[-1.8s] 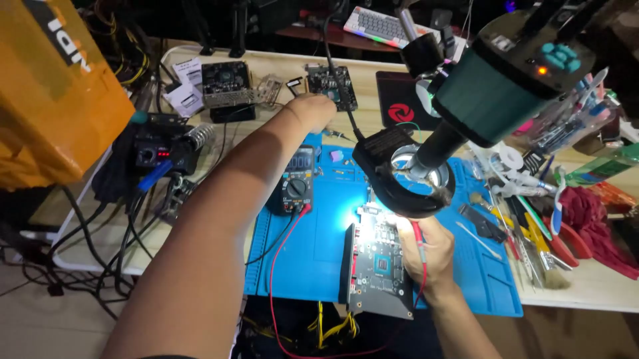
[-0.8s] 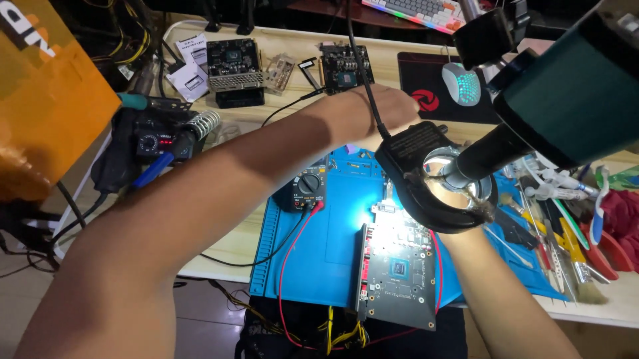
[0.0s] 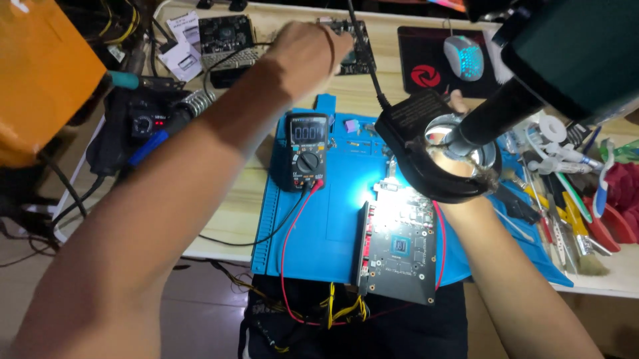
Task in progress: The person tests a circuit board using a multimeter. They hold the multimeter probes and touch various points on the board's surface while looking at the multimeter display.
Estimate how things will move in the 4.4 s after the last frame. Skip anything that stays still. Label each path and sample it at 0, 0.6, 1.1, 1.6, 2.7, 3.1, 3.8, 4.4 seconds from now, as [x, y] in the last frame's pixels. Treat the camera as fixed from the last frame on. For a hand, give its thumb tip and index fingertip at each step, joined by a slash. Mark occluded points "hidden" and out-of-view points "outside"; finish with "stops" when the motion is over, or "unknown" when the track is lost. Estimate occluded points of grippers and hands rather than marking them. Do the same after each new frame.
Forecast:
red multimeter probe: hidden [471, 233] [410, 284] [322, 169] [343, 162] [349, 150] [411, 298] outside
black multimeter probe: hidden hidden [303, 123] [310, 119] [307, 120] [299, 122] [273, 140] outside
left hand: [309, 59]/[324, 50] [320, 119]/[325, 100] [300, 135]/[304, 117] [304, 133]/[304, 117] [305, 140]/[305, 117] [300, 142]/[300, 117] [280, 147]/[285, 145] outside
right hand: [425, 184]/[430, 164] [445, 237]/[449, 211] [391, 237]/[375, 218] [315, 170]/[326, 165] [330, 167]/[336, 160] [325, 152]/[326, 153] [422, 327]/[391, 263] outside

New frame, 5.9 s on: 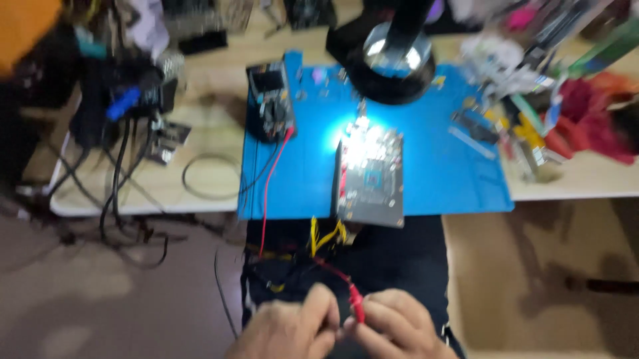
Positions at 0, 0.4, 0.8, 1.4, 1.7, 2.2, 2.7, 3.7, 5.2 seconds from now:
red multimeter probe: [357, 304] [381, 270] [379, 264] [416, 176] [412, 171] [413, 173] [416, 134] [420, 136] [417, 123]
black multimeter probe: hidden [337, 306] [345, 314] [330, 117] [333, 116] [331, 119] [326, 121] [328, 133] [316, 136]
left hand: [335, 332]/[325, 319] [361, 309]/[357, 295] [371, 307]/[377, 288] [351, 126]/[348, 121] [346, 130]/[348, 123] [344, 128]/[346, 121] [344, 128]/[343, 123] [337, 136]/[345, 136] [337, 137]/[338, 141]
right hand: [349, 328]/[354, 318] [380, 301]/[374, 289] [379, 294]/[378, 282] [380, 215]/[403, 171] [376, 223]/[398, 173] [376, 223]/[398, 174] [404, 131]/[401, 119] [405, 130]/[405, 118] [415, 133]/[412, 122]

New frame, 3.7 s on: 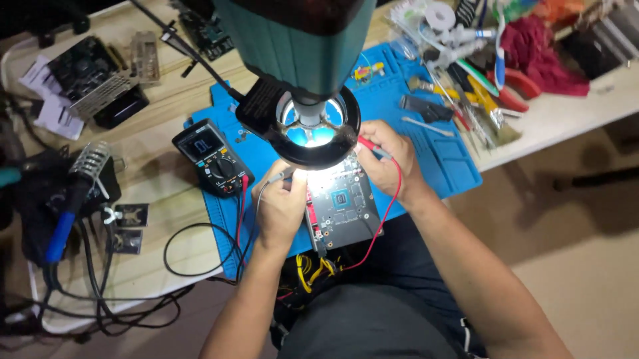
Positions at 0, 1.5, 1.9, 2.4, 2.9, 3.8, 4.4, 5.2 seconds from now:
red multimeter probe: [373, 148] [367, 136] [371, 155] [378, 134] [373, 150] [375, 157] [377, 158] [373, 164]
right hand: [357, 145]/[353, 134] [367, 148]/[361, 137] [377, 141]/[367, 145] [373, 127]/[362, 142] [357, 152]/[362, 151] [360, 156]/[365, 156] [364, 156]/[367, 159] [361, 158]/[364, 166]

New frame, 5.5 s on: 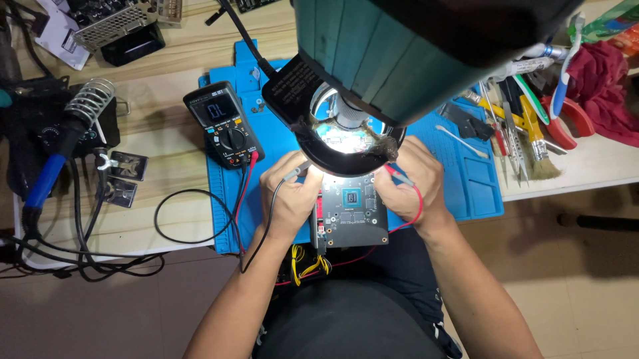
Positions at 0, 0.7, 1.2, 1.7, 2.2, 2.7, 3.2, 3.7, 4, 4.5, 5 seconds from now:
red multimeter probe: [397, 175] [404, 173] [402, 172] [401, 173] [401, 172] [401, 172] [401, 172] [404, 180] [410, 177] [405, 175] [404, 175]

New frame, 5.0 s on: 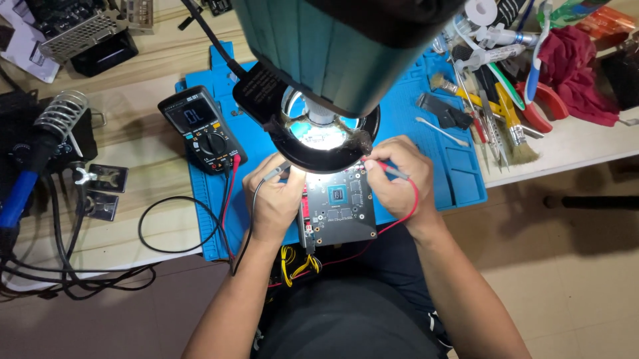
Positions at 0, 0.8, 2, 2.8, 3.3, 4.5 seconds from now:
red multimeter probe: [386, 168] [375, 169] [377, 165] [378, 161] [384, 158] [372, 168]
left hand: [292, 161]/[301, 160] [294, 160]/[302, 161] [298, 165]/[300, 162] [294, 168]/[300, 155] [298, 168]/[302, 155] [295, 174]/[296, 161]
right hand: [369, 160]/[370, 163] [357, 164]/[366, 165] [361, 155]/[355, 149] [366, 160]/[361, 149] [367, 159]/[371, 163] [359, 166]/[358, 162]

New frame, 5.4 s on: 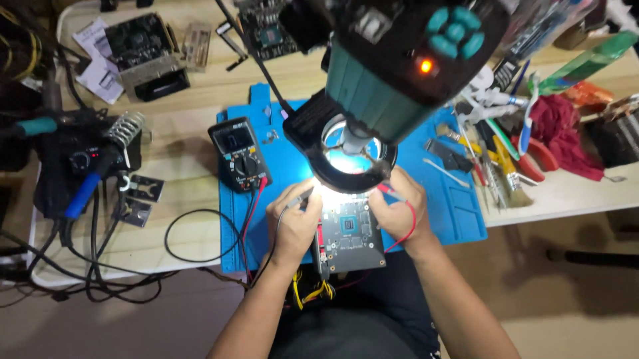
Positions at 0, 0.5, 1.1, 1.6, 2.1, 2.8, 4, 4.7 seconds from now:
red multimeter probe: [389, 191] [378, 194] [382, 191] [394, 173] [374, 164] [374, 164] [380, 161] [374, 167]
right hand: [379, 188]/[379, 184] [364, 190]/[365, 191] [369, 190]/[366, 189] [357, 169]/[357, 165] [350, 182]/[354, 170] [345, 187]/[352, 174] [348, 173]/[352, 170] [346, 170]/[351, 168]

